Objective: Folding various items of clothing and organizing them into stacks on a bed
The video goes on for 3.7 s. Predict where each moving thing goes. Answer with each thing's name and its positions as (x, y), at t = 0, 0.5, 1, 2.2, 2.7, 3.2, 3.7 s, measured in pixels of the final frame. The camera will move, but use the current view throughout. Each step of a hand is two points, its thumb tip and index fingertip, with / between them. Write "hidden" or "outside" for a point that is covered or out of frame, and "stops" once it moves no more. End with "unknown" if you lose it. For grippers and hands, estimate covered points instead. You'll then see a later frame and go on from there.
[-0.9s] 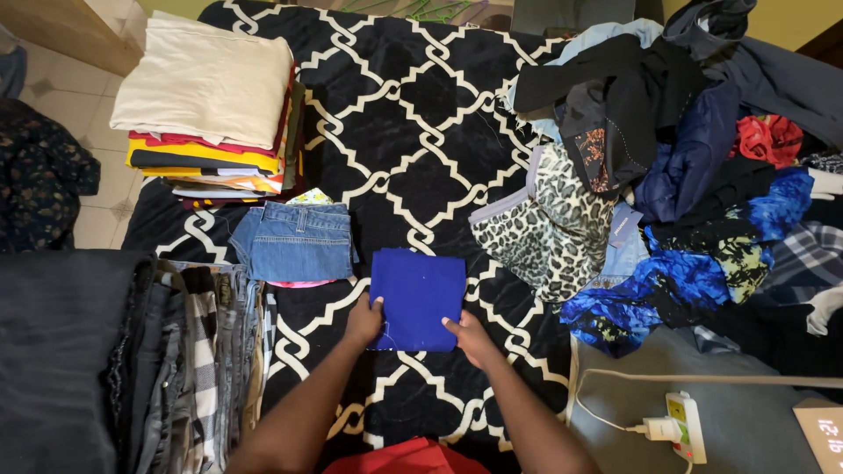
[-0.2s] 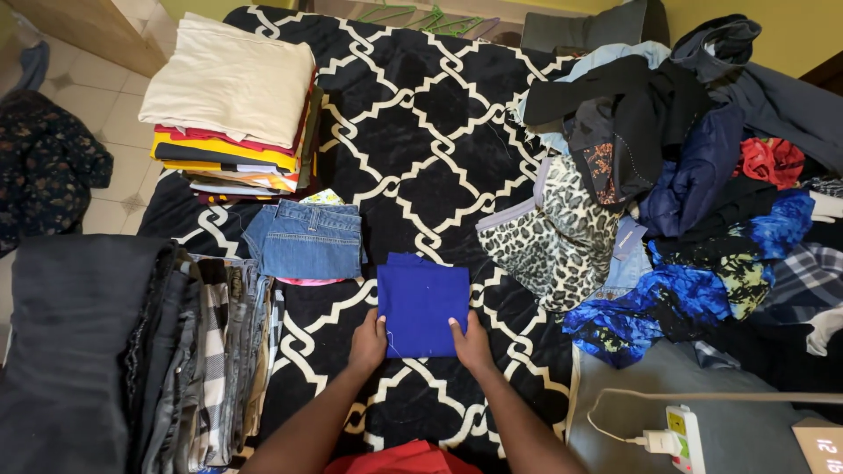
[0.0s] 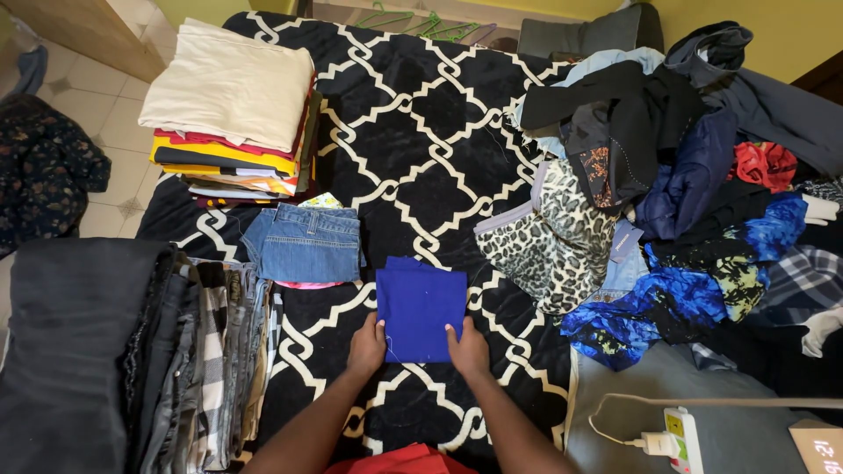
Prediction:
folded royal blue garment: (421, 312) (422, 312) (422, 335) (386, 302) (253, 16) (231, 78) (242, 83)
left hand: (379, 320)/(383, 316) (381, 321)/(378, 319) (388, 346)/(397, 336) (368, 314)/(383, 304) (246, 43)/(242, 28) (222, 96)/(223, 87) (359, 253)/(376, 266)
right hand: (448, 326)/(460, 328) (446, 327)/(461, 324) (443, 350)/(437, 347) (468, 396)/(456, 392) (480, 395)/(474, 394) (482, 400)/(478, 401) (483, 408)/(475, 407)

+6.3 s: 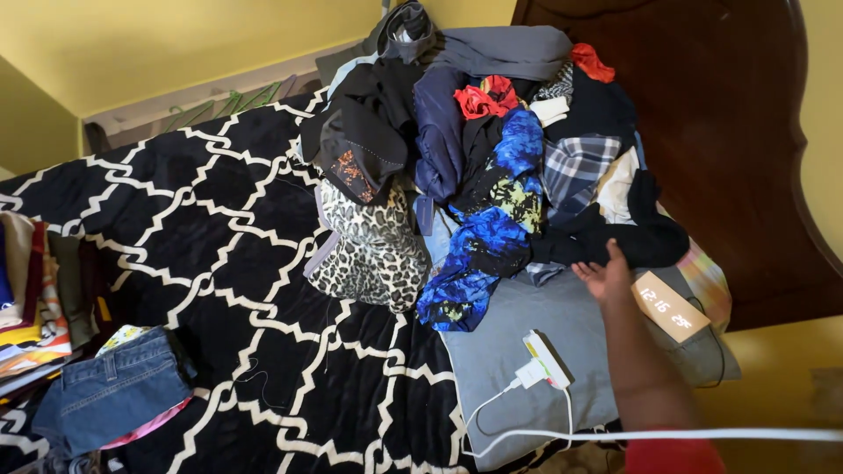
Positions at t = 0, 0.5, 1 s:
black garment: (619, 240) (607, 224) (581, 90)
right hand: (610, 238)/(604, 255) (649, 191)/(644, 186) (665, 159)/(658, 150)

